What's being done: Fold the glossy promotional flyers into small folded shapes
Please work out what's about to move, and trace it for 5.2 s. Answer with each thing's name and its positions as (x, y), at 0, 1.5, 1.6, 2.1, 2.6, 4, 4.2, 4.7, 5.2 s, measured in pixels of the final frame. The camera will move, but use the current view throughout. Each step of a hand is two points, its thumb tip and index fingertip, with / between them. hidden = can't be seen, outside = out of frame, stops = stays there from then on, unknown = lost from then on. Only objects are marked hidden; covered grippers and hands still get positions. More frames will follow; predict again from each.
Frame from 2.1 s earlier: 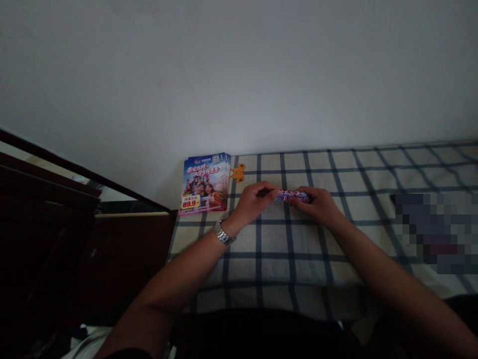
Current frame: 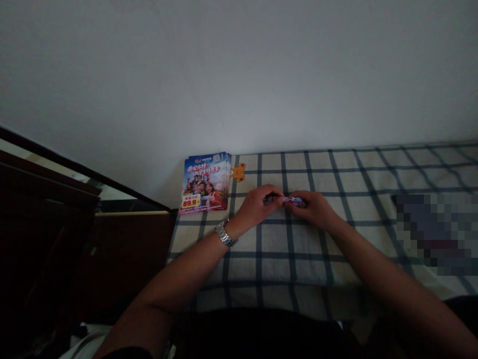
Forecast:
left hand: (285, 200)/(283, 200) (283, 197)/(282, 200) (283, 198)/(282, 201) (284, 200)/(283, 202) (281, 196)/(281, 200) (278, 193)/(276, 195) stops
right hand: (288, 206)/(288, 206) (287, 201)/(285, 198) (288, 199)/(286, 199) (289, 200)/(287, 204) (289, 197)/(284, 197) (290, 197)/(286, 199) (290, 197)/(286, 200) (291, 194)/(289, 189) (287, 200)/(285, 197)

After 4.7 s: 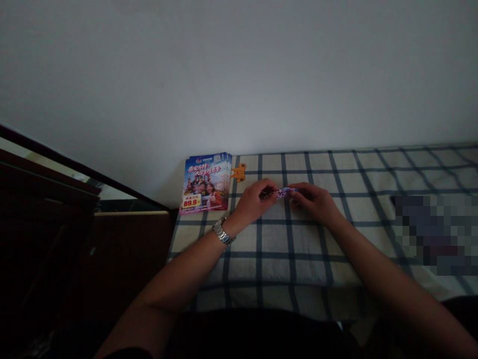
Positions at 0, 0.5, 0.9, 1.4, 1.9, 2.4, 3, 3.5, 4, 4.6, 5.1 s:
left hand: (277, 195)/(276, 193) (277, 194)/(278, 192) (285, 200)/(286, 196) (286, 201)/(287, 196) (284, 198)/(285, 193) (285, 200)/(284, 193) (285, 200)/(283, 193) (285, 199)/(283, 193) (283, 200)/(282, 195) (282, 200)/(283, 188) (278, 200)/(282, 196)
right hand: (291, 194)/(289, 190) (287, 201)/(285, 198) (289, 199)/(288, 195) (288, 200)/(289, 195) (287, 201)/(290, 196) (288, 199)/(290, 189) (289, 199)/(293, 192) (289, 199)/(290, 193) (288, 200)/(290, 195) (289, 205)/(293, 192) (292, 205)/(291, 199)

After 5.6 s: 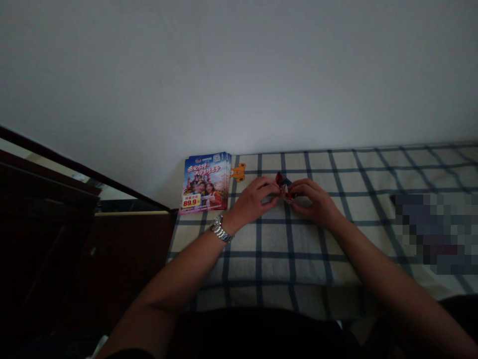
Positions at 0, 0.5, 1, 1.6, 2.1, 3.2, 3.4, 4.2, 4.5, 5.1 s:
small folded glossy flyer: (285, 186) (282, 184) (280, 180) (279, 186) (278, 185) (324, 160) (325, 160) (317, 166) stops
left hand: (277, 198)/(281, 195) (275, 195)/(279, 192) (273, 190)/(277, 186) (266, 183)/(269, 181) (267, 185)/(270, 182) (268, 188)/(271, 184) (268, 188)/(271, 184) (269, 188)/(271, 187) (270, 189)/(272, 188) (270, 194)/(272, 190)
right hand: (291, 203)/(289, 196) (292, 201)/(290, 191) (296, 195)/(293, 192) (298, 198)/(294, 196) (298, 194)/(297, 192) (334, 173)/(337, 171) (334, 173)/(337, 172) (306, 188)/(308, 189) (297, 192)/(299, 191) (297, 192)/(298, 191)

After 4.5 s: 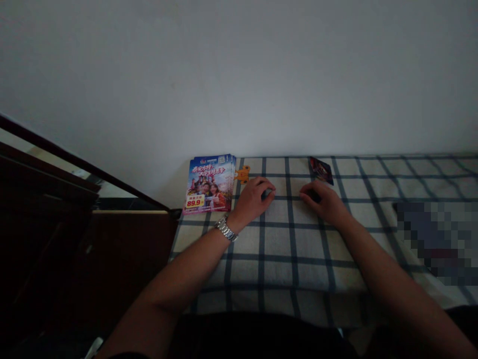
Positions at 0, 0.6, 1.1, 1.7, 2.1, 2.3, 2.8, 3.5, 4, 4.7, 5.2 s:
glossy promotional flyer sheet: (209, 185) (209, 185) (209, 185) (209, 185) (210, 185) (210, 185) (215, 184) (270, 191) (273, 194) stops
left hand: (274, 192)/(276, 191) (274, 197)/(276, 193) (222, 200)/(226, 194) (214, 211)/(217, 203) (211, 205)/(217, 198) (211, 203)/(216, 199) (217, 196)/(220, 194) (284, 214)/(285, 212) (288, 222)/(291, 215) (274, 229)/(278, 204) (273, 210)/(275, 206)
right hand: (301, 196)/(302, 195) (301, 196)/(302, 196) (301, 196)/(301, 195) (301, 196)/(302, 196) (302, 195)/(302, 196) (301, 196)/(303, 196) (302, 195)/(303, 196) (304, 195)/(300, 193) (295, 206)/(289, 196) (295, 209)/(290, 198) (298, 207)/(290, 198)

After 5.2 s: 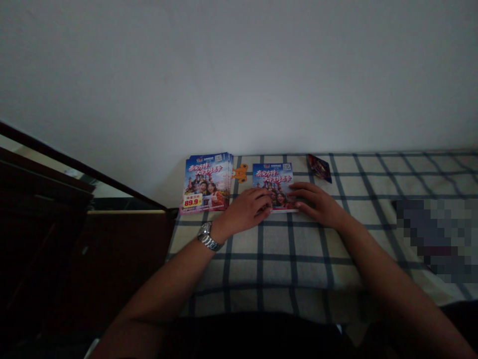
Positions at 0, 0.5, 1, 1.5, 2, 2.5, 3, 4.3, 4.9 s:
glossy promotional flyer sheet: (273, 192) (273, 193) (276, 197) (278, 201) (278, 201) (278, 201) (277, 203) stops
left hand: (271, 209)/(273, 205) (273, 208)/(273, 204) (268, 204)/(269, 199) (269, 202)/(270, 197) (269, 202)/(271, 193) (269, 202)/(271, 186) (269, 203)/(271, 190) (264, 202)/(266, 189) (264, 201)/(264, 190)

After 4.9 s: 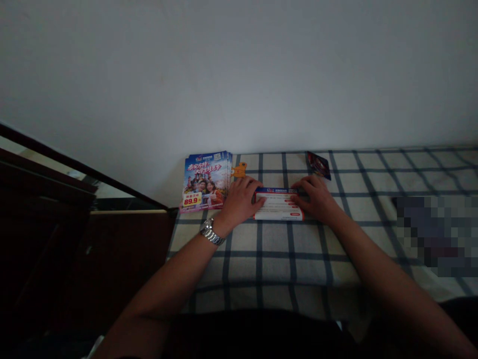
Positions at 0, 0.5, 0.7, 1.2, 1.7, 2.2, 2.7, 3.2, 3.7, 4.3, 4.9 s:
left hand: (263, 199)/(263, 188) (263, 198)/(260, 188) (263, 197)/(259, 189) (260, 196)/(259, 189) (261, 196)/(259, 190) (260, 195)/(259, 189) (260, 195)/(259, 189) (260, 195)/(258, 189) (260, 195)/(259, 190) (261, 195)/(261, 189) (264, 198)/(268, 198)

